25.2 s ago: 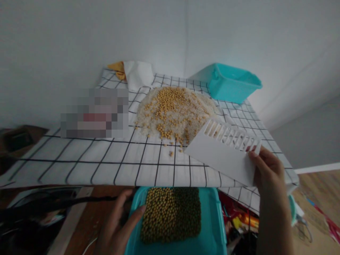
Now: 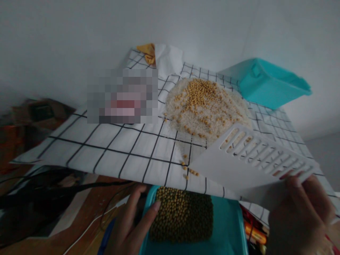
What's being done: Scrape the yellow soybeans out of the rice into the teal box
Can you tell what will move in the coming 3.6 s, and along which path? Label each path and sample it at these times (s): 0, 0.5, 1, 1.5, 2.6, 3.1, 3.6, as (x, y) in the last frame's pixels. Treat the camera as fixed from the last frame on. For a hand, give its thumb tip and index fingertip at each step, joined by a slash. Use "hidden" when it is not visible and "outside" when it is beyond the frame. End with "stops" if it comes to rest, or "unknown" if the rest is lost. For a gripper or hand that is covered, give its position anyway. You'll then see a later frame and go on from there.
white slotted plastic scraper: (251, 164) (247, 163) (243, 162) (239, 162) (245, 155) (247, 153) (244, 160)
right hand: (289, 175)/(285, 178) (282, 174)/(277, 176) (279, 172)/(274, 175) (275, 171)/(270, 174) (279, 165)/(275, 169) (282, 164)/(276, 167) (280, 171)/(275, 175)

